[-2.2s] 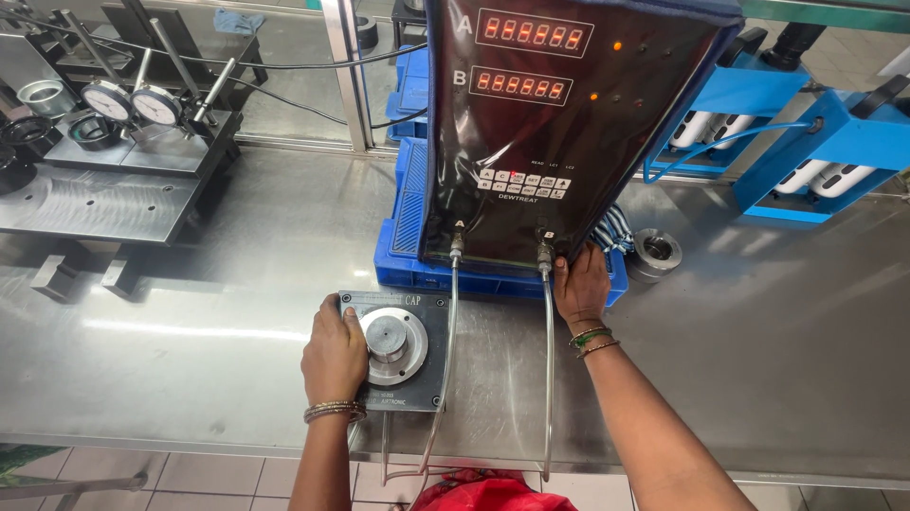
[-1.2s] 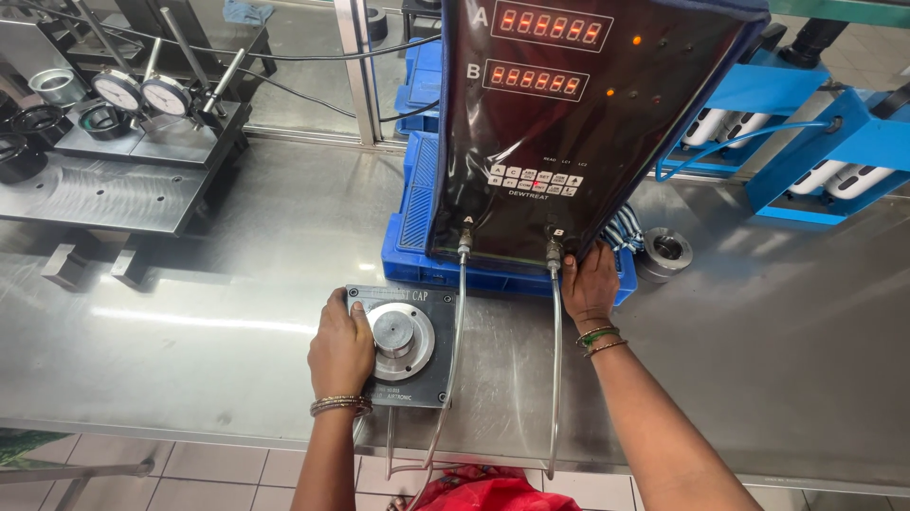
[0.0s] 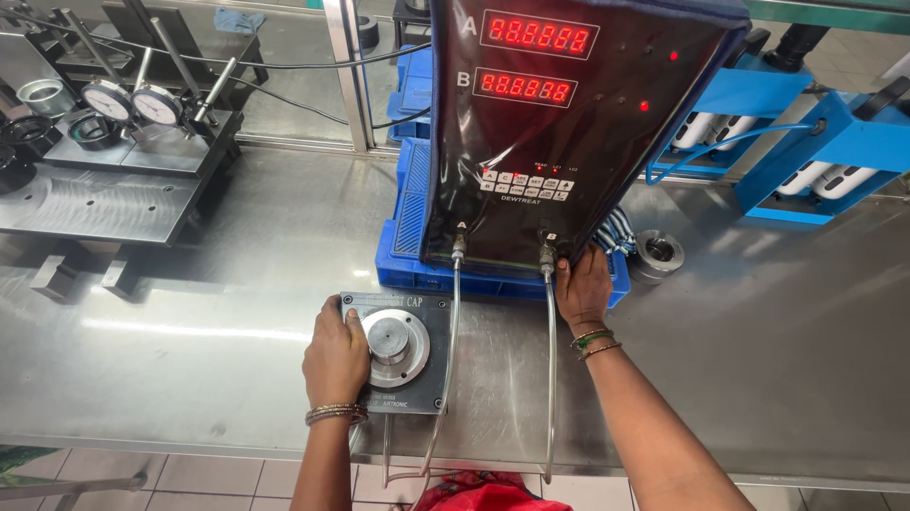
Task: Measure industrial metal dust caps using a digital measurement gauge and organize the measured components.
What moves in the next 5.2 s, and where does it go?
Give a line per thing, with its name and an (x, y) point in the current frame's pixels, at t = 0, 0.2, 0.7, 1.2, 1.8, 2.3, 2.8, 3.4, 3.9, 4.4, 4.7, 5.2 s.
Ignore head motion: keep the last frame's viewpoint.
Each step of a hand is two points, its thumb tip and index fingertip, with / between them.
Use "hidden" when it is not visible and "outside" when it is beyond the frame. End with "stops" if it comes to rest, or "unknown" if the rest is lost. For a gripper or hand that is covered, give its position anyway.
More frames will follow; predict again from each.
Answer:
right hand: (561, 257)/(578, 244) (561, 257)/(578, 245) (550, 260)/(571, 240) (497, 255)/(504, 220) (488, 259)/(499, 217) (487, 263)/(499, 220) (502, 264)/(520, 218) (519, 261)/(532, 223) (512, 271)/(524, 232) (514, 262)/(528, 223) stops

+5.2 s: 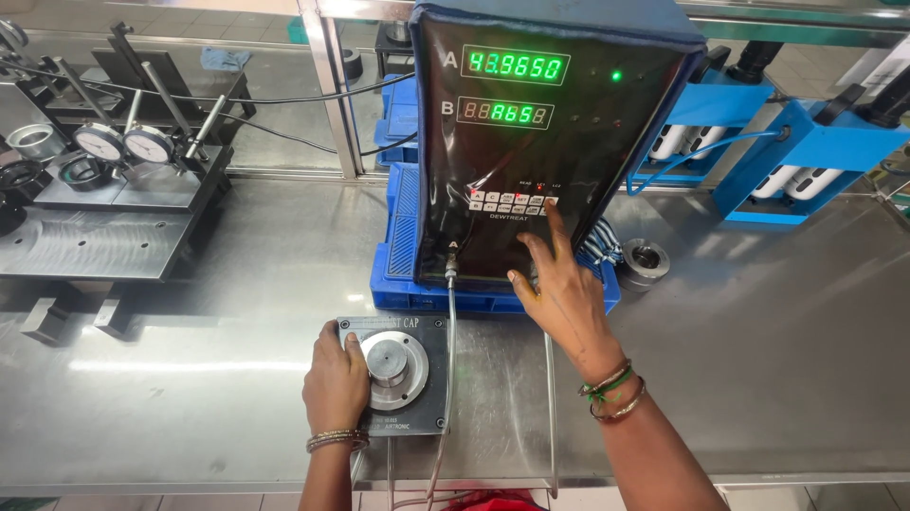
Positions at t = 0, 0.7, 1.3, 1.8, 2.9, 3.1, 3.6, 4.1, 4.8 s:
right hand: (513, 275)/(524, 240) (508, 277)/(518, 239) (506, 289)/(517, 250) (505, 285)/(518, 247) (482, 279)/(491, 236) stops

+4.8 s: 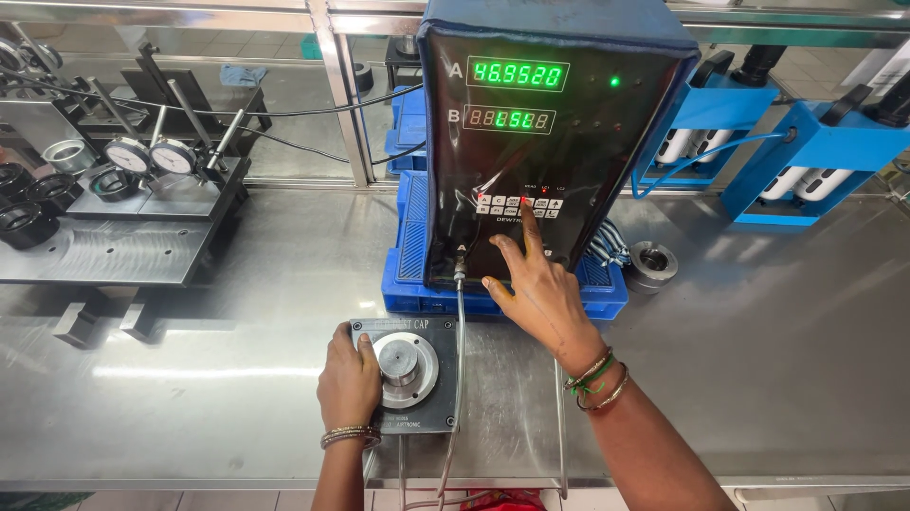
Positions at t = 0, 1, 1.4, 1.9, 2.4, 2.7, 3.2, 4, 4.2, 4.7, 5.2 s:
right hand: (488, 281)/(496, 239) (487, 280)/(495, 239) (487, 281)/(495, 239) (487, 281)/(495, 239) (486, 280)/(495, 238) (487, 280)/(494, 239) (486, 281)/(494, 239) (506, 278)/(518, 236) stops

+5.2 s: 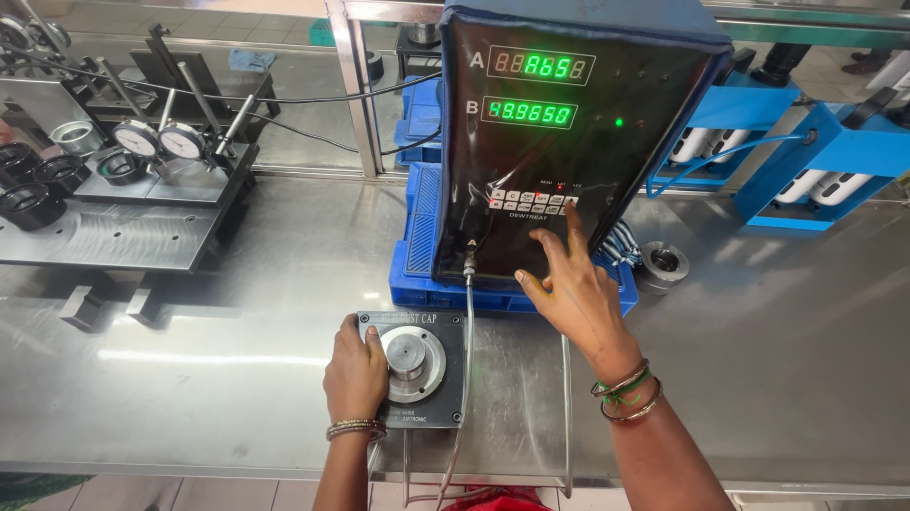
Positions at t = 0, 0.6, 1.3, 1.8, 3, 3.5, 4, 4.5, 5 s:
right hand: (520, 276)/(535, 235) (515, 288)/(529, 249) (514, 278)/(528, 238) (516, 275)/(531, 235) (518, 278)/(532, 239) (518, 279)/(531, 240) (499, 284)/(506, 241) stops

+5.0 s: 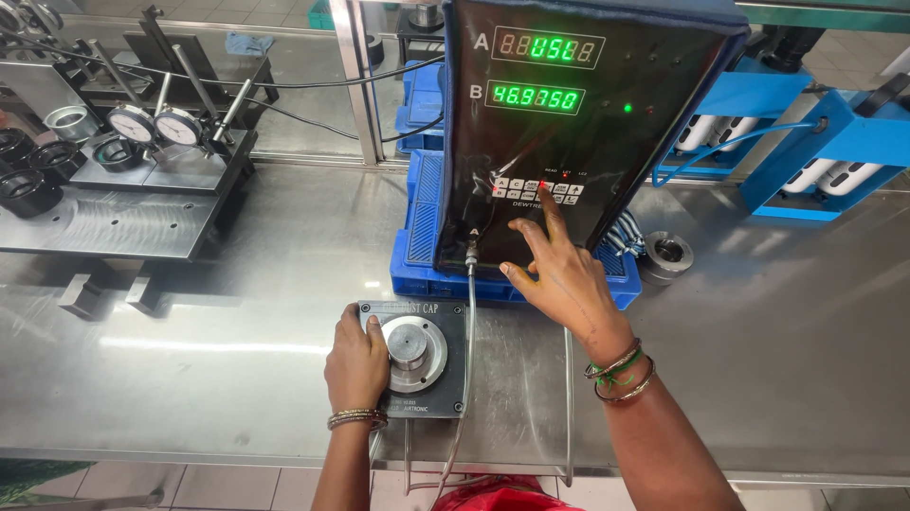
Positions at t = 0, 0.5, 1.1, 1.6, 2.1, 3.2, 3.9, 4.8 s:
right hand: (504, 269)/(513, 226) (503, 268)/(513, 226) (504, 268)/(513, 225) (505, 267)/(514, 224) (505, 268)/(514, 225) (496, 276)/(504, 234) (512, 271)/(524, 229) (667, 272)/(675, 253)

